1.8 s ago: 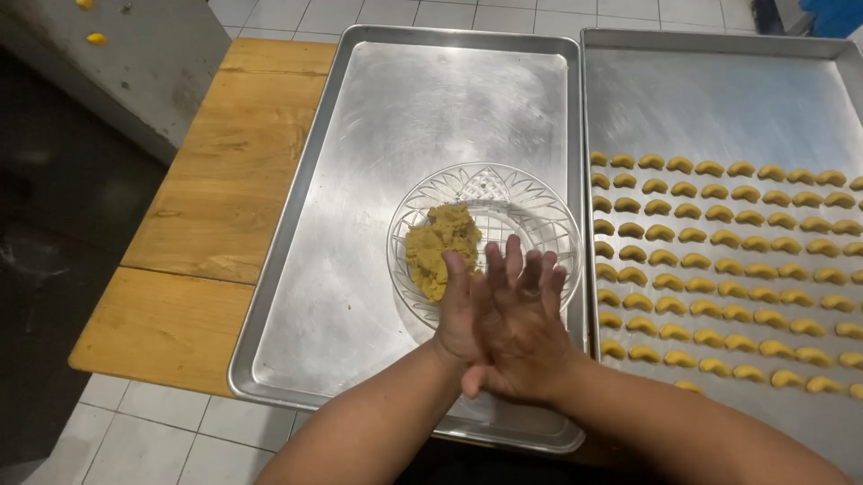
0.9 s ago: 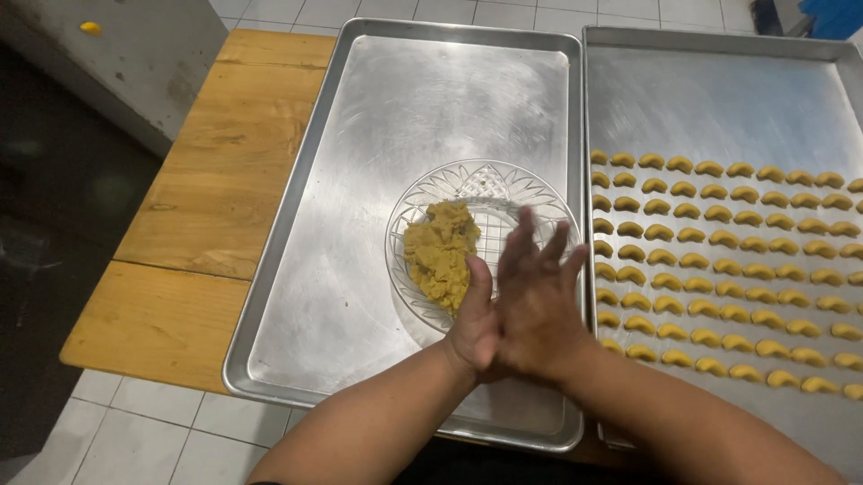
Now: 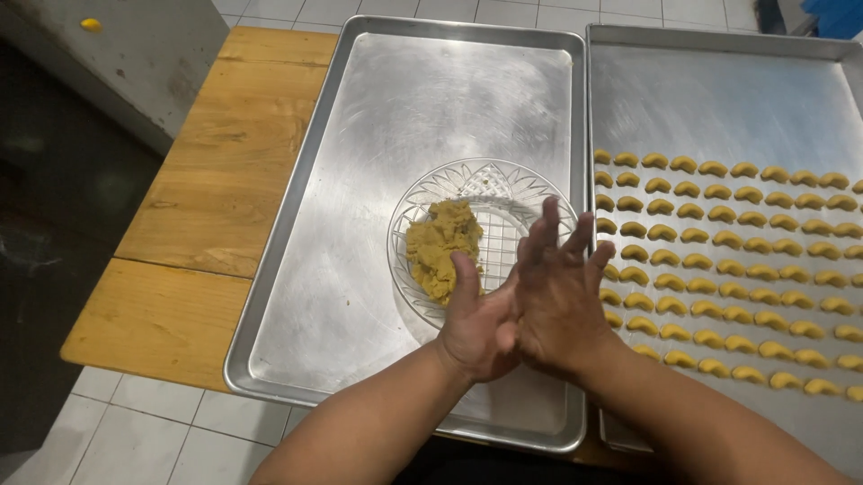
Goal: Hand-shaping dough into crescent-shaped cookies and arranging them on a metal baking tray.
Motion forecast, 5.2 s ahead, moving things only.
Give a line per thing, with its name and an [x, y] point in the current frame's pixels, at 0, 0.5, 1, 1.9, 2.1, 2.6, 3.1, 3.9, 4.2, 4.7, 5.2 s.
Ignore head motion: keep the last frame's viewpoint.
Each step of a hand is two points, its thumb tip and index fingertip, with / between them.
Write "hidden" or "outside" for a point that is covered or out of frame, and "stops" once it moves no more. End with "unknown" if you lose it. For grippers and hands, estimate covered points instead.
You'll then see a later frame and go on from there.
left hand: [442, 257]/[558, 234] [447, 255]/[547, 232] [459, 269]/[540, 238] [454, 280]/[538, 230] [451, 277]/[537, 227] [403, 232]/[460, 202] [452, 278]/[537, 219] [468, 386]/[507, 260] [452, 358]/[521, 250] [459, 277]/[564, 236] [413, 258]/[500, 223]
right hand: [492, 347]/[532, 220] [487, 385]/[515, 254] [479, 403]/[507, 274] [477, 371]/[523, 239] [480, 392]/[507, 254] [480, 412]/[504, 269] [495, 358]/[538, 225] [484, 384]/[515, 246] [501, 349]/[541, 219] [484, 367]/[520, 236] [515, 283]/[516, 249]

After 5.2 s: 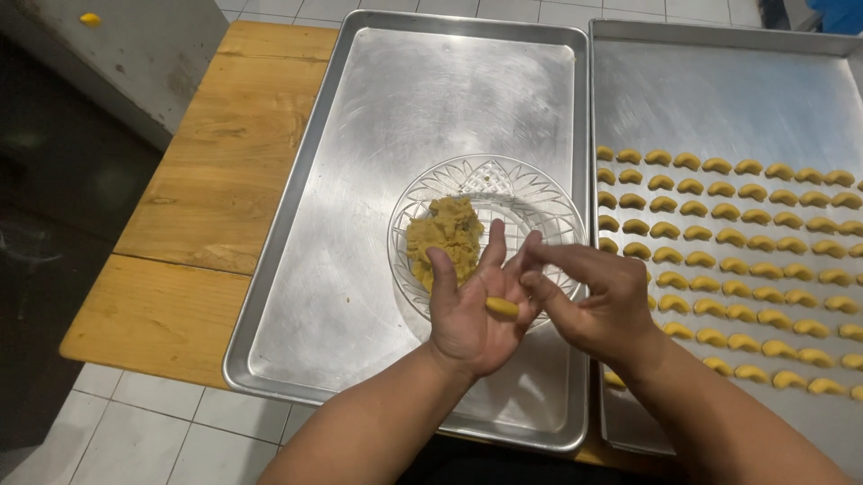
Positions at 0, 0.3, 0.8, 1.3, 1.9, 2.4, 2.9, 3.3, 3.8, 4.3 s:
yellow dough piece shaped into a crescent: [502, 307] [497, 302] [514, 303] [523, 301] [710, 381] [719, 385] [729, 381] [724, 382] [730, 380] [736, 379]
left hand: [417, 255]/[504, 221] [414, 255]/[474, 219] [485, 259]/[503, 219] [484, 278]/[485, 227] [662, 387]/[654, 340] [646, 362]/[650, 345] [652, 365]/[656, 345] stops
right hand: [520, 282]/[522, 247] [493, 311]/[493, 290] [511, 305]/[510, 291] [524, 303]/[522, 288] [715, 386]/[713, 370] [721, 392]/[720, 373] [742, 393]/[742, 373] [718, 387]/[719, 373] [689, 384]/[694, 365] [752, 378]/[756, 355]

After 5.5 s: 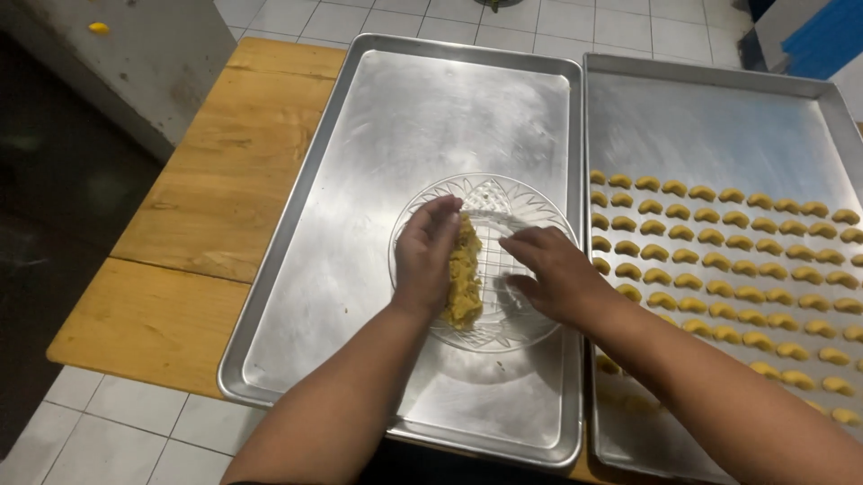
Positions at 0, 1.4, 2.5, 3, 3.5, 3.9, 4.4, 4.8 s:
left hand: [458, 218]/[454, 198] [452, 231]/[492, 232] [423, 229]/[523, 233] [418, 226]/[525, 212] [431, 228]/[540, 221] [442, 244]/[528, 248] [444, 245]/[560, 246] [459, 254]/[535, 259]
right hand: [508, 278]/[500, 247] [532, 322]/[487, 276] [460, 329]/[483, 224] [485, 278]/[528, 212] [481, 345]/[524, 235] [439, 392]/[476, 266] [514, 339]/[535, 220] [467, 397]/[479, 280]

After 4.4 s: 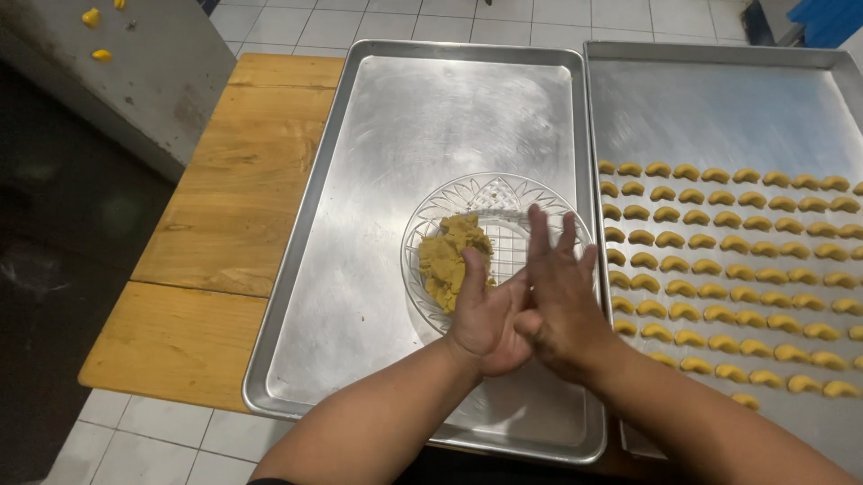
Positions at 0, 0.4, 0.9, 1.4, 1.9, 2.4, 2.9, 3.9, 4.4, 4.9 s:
left hand: [451, 245]/[569, 238] [467, 253]/[544, 253] [472, 266]/[553, 254] [475, 260]/[553, 252] [464, 258]/[539, 250] [464, 259]/[543, 247] [473, 264]/[553, 249] [463, 262]/[541, 249] [459, 262]/[532, 249] [473, 268]/[553, 251]
right hand: [528, 335]/[542, 214] [485, 396]/[489, 278] [475, 425]/[483, 289] [474, 427]/[482, 299] [483, 428]/[490, 302] [484, 418]/[494, 294] [475, 421]/[493, 287] [492, 440]/[501, 305] [495, 437]/[500, 309] [481, 430]/[500, 292]

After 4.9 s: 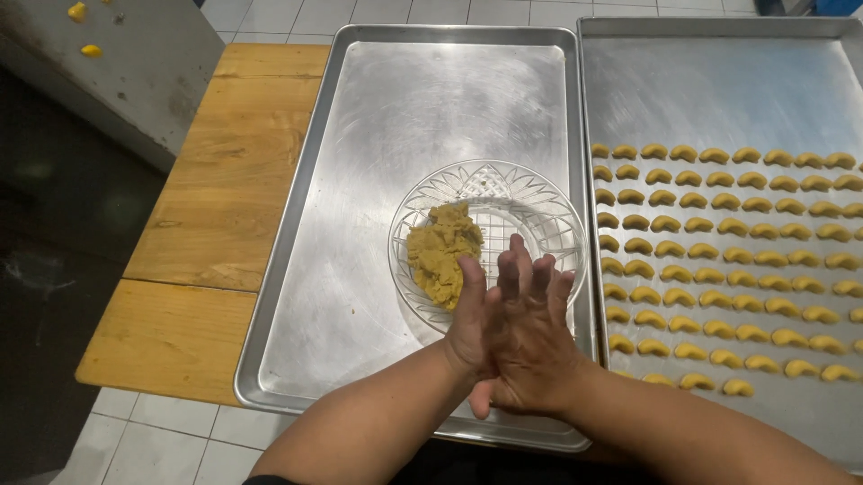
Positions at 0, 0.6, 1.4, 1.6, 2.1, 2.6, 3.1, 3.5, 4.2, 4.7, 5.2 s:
yellow dough piece shaped into a crescent: hidden hidden [582, 367] [662, 420] [730, 403] [774, 391] stops
left hand: [458, 260]/[540, 241] [469, 368]/[497, 257] [515, 299]/[582, 272] [619, 322]/[640, 290] [786, 372]/[756, 334] [760, 358]/[717, 317] [735, 349]/[730, 326] [499, 219]/[498, 204] [463, 213]/[455, 196] [466, 214]/[459, 197] [469, 218]/[520, 218]
right hand: [468, 423]/[484, 284] [478, 351]/[523, 226] [591, 379]/[588, 359] [661, 430]/[650, 410] [768, 442]/[763, 438] [768, 398]/[770, 378] [797, 400]/[794, 368] [663, 350]/[654, 324] [481, 248]/[471, 233] [502, 283]/[496, 275] [530, 316]/[480, 279]

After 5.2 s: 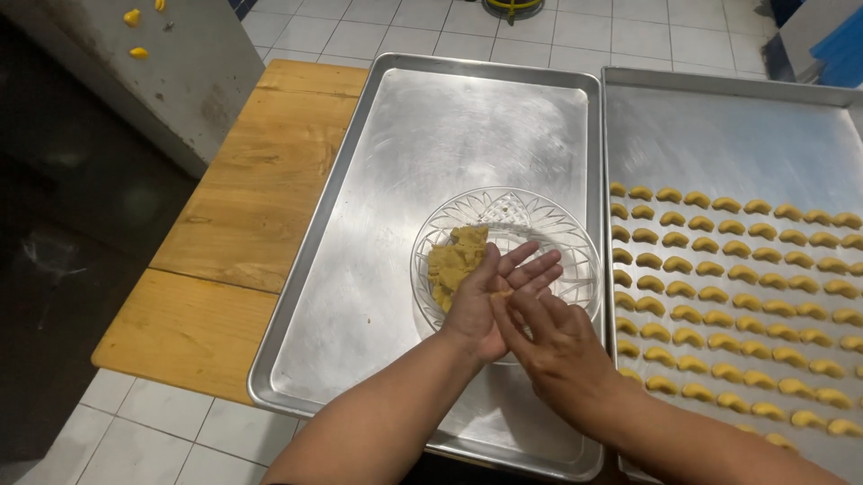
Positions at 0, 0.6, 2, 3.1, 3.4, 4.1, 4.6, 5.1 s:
small yellow dough ball: [502, 292] hidden [467, 284] [492, 296] [496, 299] hidden hidden hidden
left hand: [490, 242]/[538, 246] [447, 249]/[530, 245] [394, 234]/[482, 210] [437, 238]/[512, 222] [450, 242]/[519, 231] [440, 245]/[548, 239] [444, 255]/[558, 237] [452, 271]/[536, 247]
right hand: [542, 342]/[496, 301] [466, 395]/[464, 274] [543, 251]/[534, 238] [521, 303]/[506, 310] [497, 304]/[499, 299] [474, 348]/[501, 241] [500, 326]/[538, 228] [519, 293]/[562, 219]

